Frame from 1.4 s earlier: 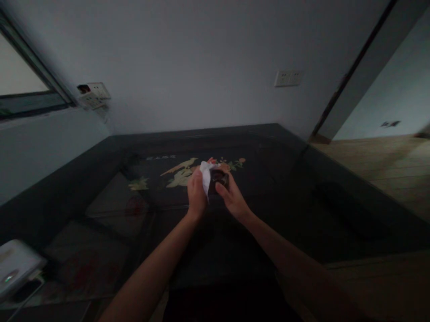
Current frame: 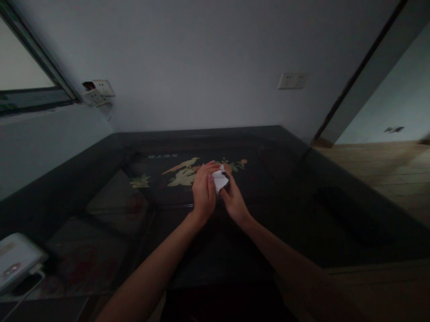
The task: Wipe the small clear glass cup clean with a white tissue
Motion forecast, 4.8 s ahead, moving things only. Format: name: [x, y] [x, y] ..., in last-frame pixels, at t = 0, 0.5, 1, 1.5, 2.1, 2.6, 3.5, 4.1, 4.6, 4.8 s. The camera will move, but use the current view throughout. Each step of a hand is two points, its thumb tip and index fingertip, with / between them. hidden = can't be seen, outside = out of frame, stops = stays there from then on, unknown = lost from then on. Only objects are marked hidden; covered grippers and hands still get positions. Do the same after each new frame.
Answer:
small clear glass cup: [221, 182] [214, 181] [220, 178] [214, 180] [219, 182] [212, 181] [210, 182] [219, 182] [211, 181] [218, 183]
white tissue: [218, 180] [204, 170] [215, 179] [203, 169] [217, 179] [202, 167] [201, 168] [217, 179] [202, 166] [213, 176]
left hand: [212, 176]/[222, 172] [200, 167]/[206, 169] [208, 177]/[218, 168] [200, 165]/[212, 163] [210, 173]/[221, 171] [199, 166]/[208, 165] [203, 164]/[212, 165] [210, 173]/[220, 170] [201, 164]/[211, 164] [206, 170]/[217, 168]

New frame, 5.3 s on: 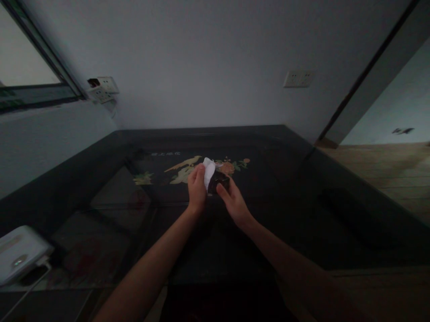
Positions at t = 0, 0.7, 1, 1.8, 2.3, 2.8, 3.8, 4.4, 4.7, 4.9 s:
white tissue: [208, 171] [228, 183] [210, 170] [218, 175] [208, 168] [218, 176] [218, 174] [212, 172] [224, 180] [213, 174]
left hand: [204, 164]/[212, 166] [224, 177]/[231, 175] [206, 163]/[211, 168] [211, 167]/[218, 171] [203, 164]/[212, 166] [210, 168]/[219, 170] [210, 166]/[218, 168] [206, 165]/[216, 167] [220, 174]/[226, 175] [206, 165]/[214, 170]

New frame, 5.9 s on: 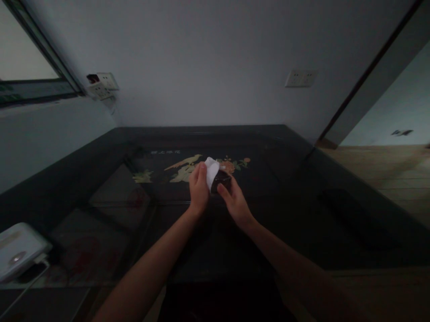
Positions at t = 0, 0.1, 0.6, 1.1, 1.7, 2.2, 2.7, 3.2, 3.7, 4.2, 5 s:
small clear glass cup: [220, 182] [219, 181] [223, 186] [218, 181] [212, 176] [213, 177] [217, 176] [225, 178] [225, 180] [219, 178] [225, 179]
white tissue: [211, 170] [209, 169] [224, 179] [208, 169] [204, 171] [201, 172] [203, 169] [216, 176] [222, 176] [207, 170] [217, 174]
left hand: [205, 163]/[214, 169] [205, 162]/[212, 166] [215, 171]/[226, 172] [206, 162]/[213, 166] unknown

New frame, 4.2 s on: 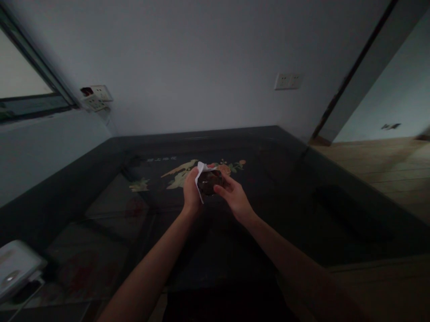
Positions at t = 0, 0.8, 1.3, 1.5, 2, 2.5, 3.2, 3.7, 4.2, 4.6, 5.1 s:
white tissue: [200, 174] [209, 178] [200, 175] [200, 174] [212, 179] [200, 175] [198, 174] [212, 179] [197, 172] [214, 179] [198, 172]
right hand: [212, 187]/[213, 172] [209, 189]/[212, 171] [214, 184]/[212, 177] [211, 187]/[212, 175] [209, 191]/[216, 173] [208, 190]/[213, 175] [208, 192]/[214, 176] [207, 194]/[216, 176] [207, 195]/[214, 175] [208, 193]/[216, 174] [206, 195]/[215, 172]

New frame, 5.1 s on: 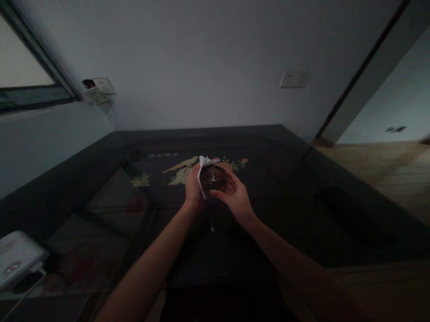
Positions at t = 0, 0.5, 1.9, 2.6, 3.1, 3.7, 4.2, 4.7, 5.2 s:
small clear glass cup: [214, 179] [223, 180] [212, 177] [217, 178] [217, 179] [213, 179] [218, 180] [209, 179] [220, 182]
white tissue: [202, 169] [217, 176] [201, 167] [205, 171] [204, 168] [202, 166] [210, 173] [201, 164] [216, 174]
left hand: [203, 162]/[214, 161] [208, 173]/[215, 162] [202, 162]/[213, 161] [199, 164]/[210, 160] [197, 165]/[207, 164] [201, 162]/[208, 163] [202, 168]/[211, 163] [202, 161]/[210, 160] [205, 169]/[217, 163]

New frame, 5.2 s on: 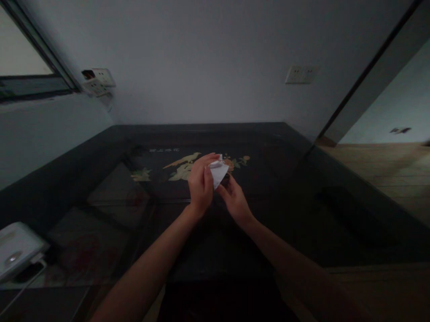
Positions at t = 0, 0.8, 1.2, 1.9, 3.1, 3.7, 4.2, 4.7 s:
small clear glass cup: [222, 179] [216, 175] [222, 177] [219, 174] [216, 180] [220, 180] [229, 178] [239, 179]
white tissue: [218, 171] [205, 165] [216, 171] [208, 167] [206, 167] [211, 173] [220, 181] [230, 183]
left hand: [208, 165]/[220, 160] [199, 158]/[212, 155] [206, 164]/[218, 159] [203, 160]/[213, 157] [205, 164]/[212, 163] [212, 168]/[217, 167] [219, 178]/[220, 168] [227, 192]/[228, 171]
right hand: [215, 184]/[215, 170] [214, 184]/[217, 166] [214, 184]/[216, 168] [213, 185]/[219, 164] [209, 194]/[217, 167] [211, 191]/[221, 170] [233, 169]/[224, 174] [247, 166]/[227, 169]

